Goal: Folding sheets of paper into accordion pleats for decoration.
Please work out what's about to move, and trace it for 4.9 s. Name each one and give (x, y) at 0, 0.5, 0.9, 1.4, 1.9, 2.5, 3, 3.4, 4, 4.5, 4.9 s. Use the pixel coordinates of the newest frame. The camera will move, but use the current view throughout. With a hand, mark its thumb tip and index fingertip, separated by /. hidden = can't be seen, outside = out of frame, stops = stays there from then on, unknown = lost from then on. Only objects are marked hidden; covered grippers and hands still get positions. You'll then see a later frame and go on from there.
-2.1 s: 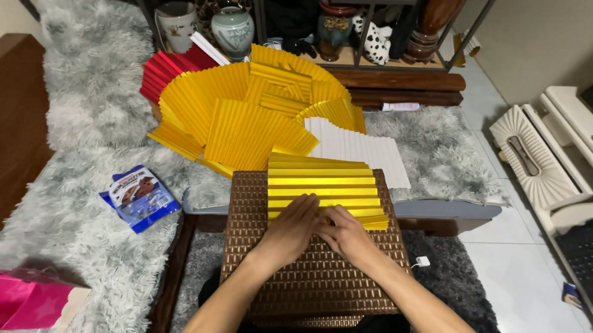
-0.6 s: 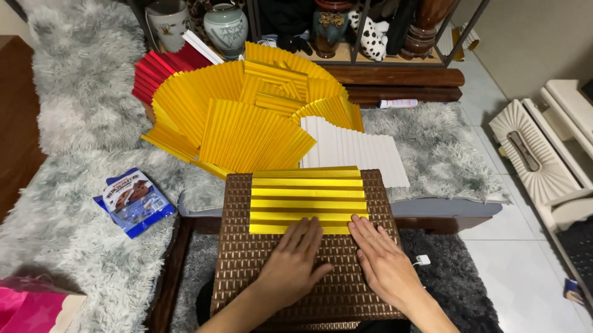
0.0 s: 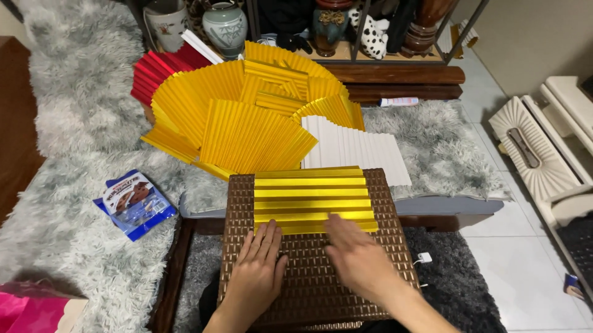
left hand: (285, 259)/(277, 231) (286, 259)/(276, 232) (303, 255)/(284, 223) (338, 261)/(331, 224) (287, 236)/(294, 226) (336, 231)/(331, 223) (337, 234)/(333, 227) (336, 230)/(338, 220) (336, 236)/(336, 228) (340, 234)/(337, 232) (337, 238)/(338, 227)
right hand: (326, 248)/(325, 221) (327, 247)/(319, 224) (362, 245)/(357, 218) (364, 246)/(358, 221) (363, 246)/(356, 221) (346, 238)/(343, 227) (349, 239)/(344, 226) (355, 237)/(348, 222) (355, 239)/(352, 231) stops

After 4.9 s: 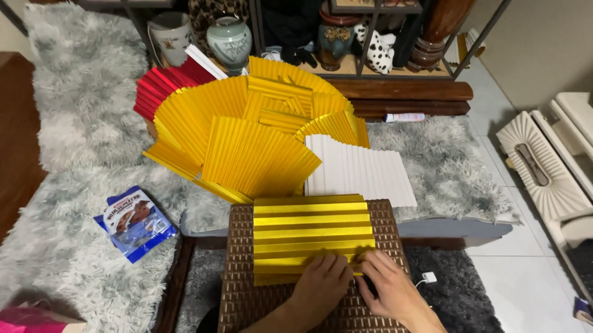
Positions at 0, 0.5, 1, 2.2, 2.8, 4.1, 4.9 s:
gold pleated paper sheet with white back: (312, 235) (311, 238) (314, 235) (322, 252) (322, 246) (316, 254) (319, 260)
left hand: (343, 280)/(344, 268) (350, 279)/(339, 277) (320, 279)/(313, 271) (323, 298)/(309, 280) (313, 289)/(296, 273) (311, 301)/(296, 284) (317, 309)/(306, 295)
right hand: (363, 280)/(357, 271) (369, 279)/(366, 271) (365, 282)/(357, 269) (353, 303)/(351, 290) (331, 291)/(335, 278) (324, 302)/(331, 293) (366, 310)/(364, 299)

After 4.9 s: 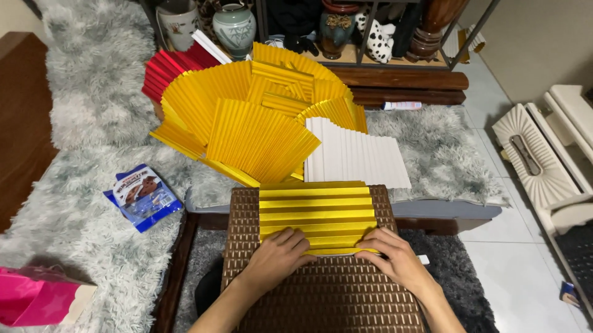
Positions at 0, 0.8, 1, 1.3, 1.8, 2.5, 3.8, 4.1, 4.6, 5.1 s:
gold pleated paper sheet with white back: (317, 217) (313, 217) (316, 217) (316, 213) (314, 211) (316, 212) (315, 209) (317, 210) (302, 213) (311, 204)
left hand: (314, 258)/(305, 247) (271, 259)/(271, 249) (274, 257)/(272, 243) (273, 248)/(271, 244) (265, 254)/(268, 240) (301, 243)/(305, 228) (309, 240)/(317, 227) (316, 239)/(322, 229) (321, 239)/(324, 232) (306, 234)/(314, 217)
right hand: (358, 259)/(357, 251) (366, 257)/(360, 245) (368, 253)/(366, 242) (366, 247)/(364, 242) (365, 249)/(362, 238) (341, 253)/(332, 236) (339, 246)/(330, 225) (345, 242)/(334, 226) (349, 239)/(339, 229) (361, 231)/(360, 216)

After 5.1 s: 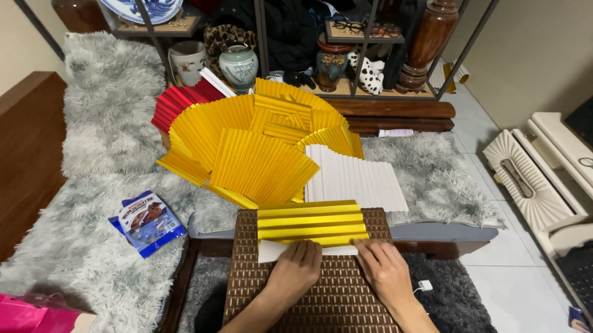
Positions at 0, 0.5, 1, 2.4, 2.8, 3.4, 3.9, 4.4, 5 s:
gold pleated paper sheet with white back: (310, 228) (317, 234) (313, 231) (313, 228) (325, 222) (339, 151) (312, 226) (303, 233) (307, 237)
left hand: (305, 260)/(313, 242) (295, 260)/(302, 247) (304, 262)/(308, 244) (277, 251)/(292, 227) (304, 249)/(308, 228) (343, 303)/(358, 289) (302, 264)/(303, 243) (286, 269)/(298, 244) (285, 280)/(305, 252)
right hand: (358, 254)/(357, 239) (348, 264)/(340, 247) (323, 259)/(318, 243) (354, 250)/(341, 234) (334, 258)/(335, 243) (332, 228)/(326, 207) (312, 266)/(304, 257) (330, 260)/(326, 247) (336, 268)/(325, 263)

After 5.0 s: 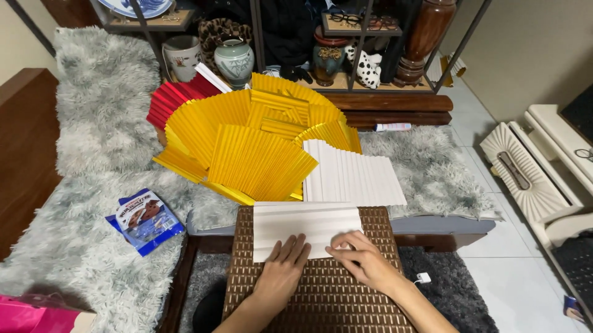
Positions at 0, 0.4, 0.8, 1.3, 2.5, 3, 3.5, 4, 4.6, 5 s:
left hand: (286, 272)/(305, 244) (350, 280)/(339, 229) (353, 281)/(349, 227) (316, 281)/(293, 226) (325, 279)/(303, 221) (336, 262)/(330, 215) (307, 256)/(304, 248) (321, 250)/(324, 249) (323, 248)/(327, 242) (306, 252)/(303, 247)
right hand: (336, 259)/(325, 255) (354, 263)/(335, 253) (353, 275)/(339, 259) (345, 261)/(337, 257) (334, 264)/(334, 226) (336, 267)/(336, 228) (346, 262)/(341, 248) (366, 259)/(361, 251) (345, 248)/(341, 241) (336, 254)/(326, 242)

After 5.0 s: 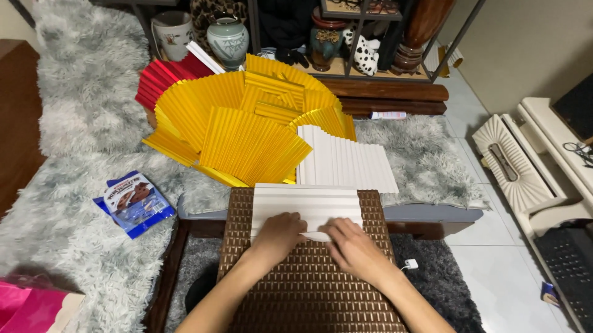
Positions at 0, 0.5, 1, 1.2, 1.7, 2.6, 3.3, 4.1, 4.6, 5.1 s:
gold pleated paper sheet with white back: (307, 212) (308, 213) (307, 215) (308, 215) (308, 213) (310, 206) (319, 207) (314, 148) (319, 215) (315, 213)
left hand: (301, 239)/(298, 234) (283, 244)/(278, 236) (272, 249)/(275, 238) (267, 248)/(266, 238) (264, 238)/(265, 232) (287, 219)/(287, 218) (308, 234)/(316, 217) (324, 245)/(324, 223) (321, 265)/(307, 217) (330, 270)/(314, 211)
right hand: (331, 241)/(322, 229) (322, 242)/(321, 236) (351, 248)/(350, 238) (354, 249)/(349, 236) (357, 241)/(352, 236) (329, 232)/(327, 225) (331, 232)/(329, 225) (332, 232)/(325, 223) (313, 256)/(311, 231) (347, 253)/(351, 217)

